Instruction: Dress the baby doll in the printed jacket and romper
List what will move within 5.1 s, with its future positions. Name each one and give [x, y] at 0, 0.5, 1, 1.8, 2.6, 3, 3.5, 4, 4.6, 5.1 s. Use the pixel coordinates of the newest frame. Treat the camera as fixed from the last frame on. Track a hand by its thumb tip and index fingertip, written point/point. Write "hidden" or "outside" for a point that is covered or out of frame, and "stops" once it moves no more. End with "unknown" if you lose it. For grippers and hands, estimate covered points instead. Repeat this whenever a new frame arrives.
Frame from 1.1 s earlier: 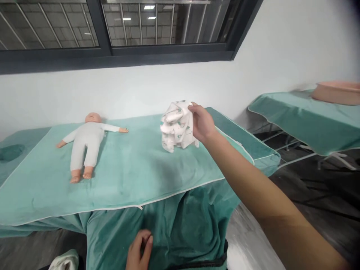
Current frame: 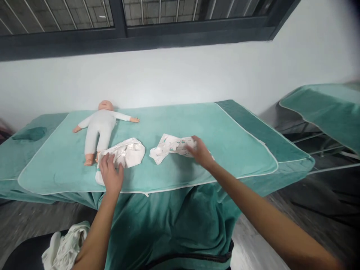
white printed baby jacket: [125, 154] [126, 153] [128, 155] [137, 155] [145, 160] [139, 158] [151, 144] [151, 144] [151, 135] [152, 134]
white baby romper pants with teal print: [172, 147] [176, 146] [221, 144] stops
left hand: [121, 163]/[115, 154] [114, 154]/[112, 152] [118, 157]/[119, 153] [104, 132]/[109, 123] [122, 140]/[122, 136] [103, 138]/[103, 134] [121, 126]/[118, 126] [142, 134]/[141, 128] [143, 131]/[146, 128] [149, 146]/[148, 151]
right hand: [186, 146]/[191, 137] [164, 152]/[164, 149] [222, 144]/[221, 139] [170, 132]/[163, 129] [164, 152]/[163, 139] [171, 132]/[168, 129] [177, 124]/[175, 121] [157, 132]/[156, 125] [157, 127]/[155, 125] [182, 128]/[185, 131]

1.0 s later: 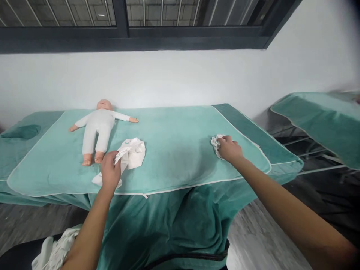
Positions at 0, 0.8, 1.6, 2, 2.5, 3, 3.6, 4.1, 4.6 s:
white printed baby jacket: [128, 155] [139, 156] [146, 162] [140, 159] [151, 145] [151, 145] [151, 136] stops
left hand: [118, 157]/[119, 154] [108, 132]/[112, 123] [124, 141]/[124, 137] [105, 138]/[104, 134] [121, 126]/[118, 126] [142, 135]/[140, 129] [143, 131]/[145, 129] [149, 147]/[147, 152] [147, 146]/[145, 151]
right hand: [220, 146]/[218, 141] [172, 133]/[165, 130] [165, 153]/[164, 140] [172, 133]/[169, 130] [177, 126]/[175, 122] [157, 133]/[156, 126] [157, 128]/[154, 126] [181, 130]/[184, 133] [191, 123]/[192, 119]

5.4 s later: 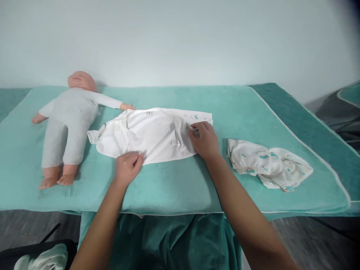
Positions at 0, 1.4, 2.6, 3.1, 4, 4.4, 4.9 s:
white printed baby jacket: [152, 136] [148, 139] [149, 139] [150, 137] [151, 138] [149, 140] [145, 141]
left hand: [142, 155]/[136, 167] [134, 151]/[133, 162] [131, 150]/[129, 162] [131, 149]/[129, 161] [132, 149]/[130, 162] [131, 149]/[132, 160] [128, 149]/[130, 157]
right hand: [189, 130]/[189, 128] [134, 120]/[129, 114] [163, 162]/[163, 147] [158, 119]/[159, 116] [178, 116]/[174, 112] [145, 122]/[139, 114] [138, 118]/[131, 116]

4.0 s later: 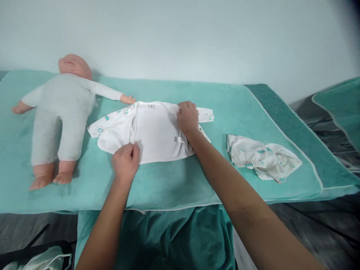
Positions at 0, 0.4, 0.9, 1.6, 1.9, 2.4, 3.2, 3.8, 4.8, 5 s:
left hand: [135, 145]/[133, 157] [135, 144]/[135, 156] [132, 144]/[133, 153] [131, 144]/[132, 151] [131, 144]/[133, 152] [131, 144]/[132, 152] [130, 143]/[131, 150] [131, 143]/[132, 150] [125, 149]/[129, 142] [127, 148]/[130, 143]
right hand: [181, 110]/[177, 107] [148, 116]/[141, 108] [140, 111]/[133, 110] [141, 111]/[134, 108] [138, 110]/[134, 107] [132, 114]/[127, 104] [123, 122]/[122, 111] [132, 116]/[128, 112] [150, 115]/[147, 108] [157, 117]/[155, 110]

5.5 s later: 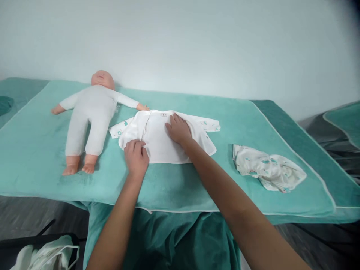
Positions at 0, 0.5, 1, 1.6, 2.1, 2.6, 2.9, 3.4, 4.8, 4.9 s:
baby doll with white cloth body: [94, 107] [94, 107] [96, 112] [155, 119] [175, 132] [175, 135] [175, 129] [178, 127] [173, 124] [173, 124]
white printed baby jacket: [163, 137] [163, 143] [163, 143] [163, 143] [163, 143] [144, 143] [147, 147] [147, 139] stops
left hand: [141, 149]/[146, 145] [86, 136]/[78, 125] [85, 114]/[88, 110] [152, 133]/[140, 116] [164, 133]/[161, 129] [153, 135]/[157, 135] [148, 120]/[145, 121] [137, 110]/[136, 112] [142, 114]/[141, 115] [142, 113]/[144, 115]
right hand: [167, 124]/[170, 116] [131, 109]/[134, 101] [100, 86]/[113, 84] [157, 84]/[165, 78] [177, 105]/[178, 96] [142, 122]/[143, 121] [154, 108]/[154, 111] [158, 110]/[161, 115] [192, 116]/[195, 112] [189, 116]/[194, 110]

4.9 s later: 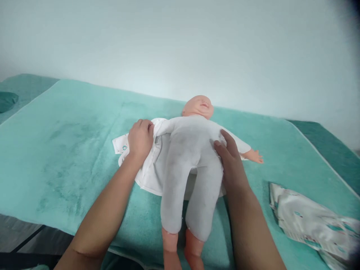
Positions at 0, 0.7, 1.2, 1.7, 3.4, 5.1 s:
baby doll with white cloth body: [193, 150] [186, 153] [188, 154] [187, 153] [174, 152] [172, 151]
white printed baby jacket: [151, 160] [159, 157] [167, 165] [167, 165] [213, 167] [243, 160]
left hand: [152, 126]/[153, 128] [156, 132]/[160, 128] [168, 137]/[176, 132] [163, 137]/[175, 130] [201, 130]/[221, 124] [209, 132]/[209, 124]
right hand: [215, 140]/[220, 130] [201, 148]/[206, 130] [200, 147]/[205, 130] [201, 146]/[208, 139] [237, 142]/[229, 139] [267, 164]/[247, 141]

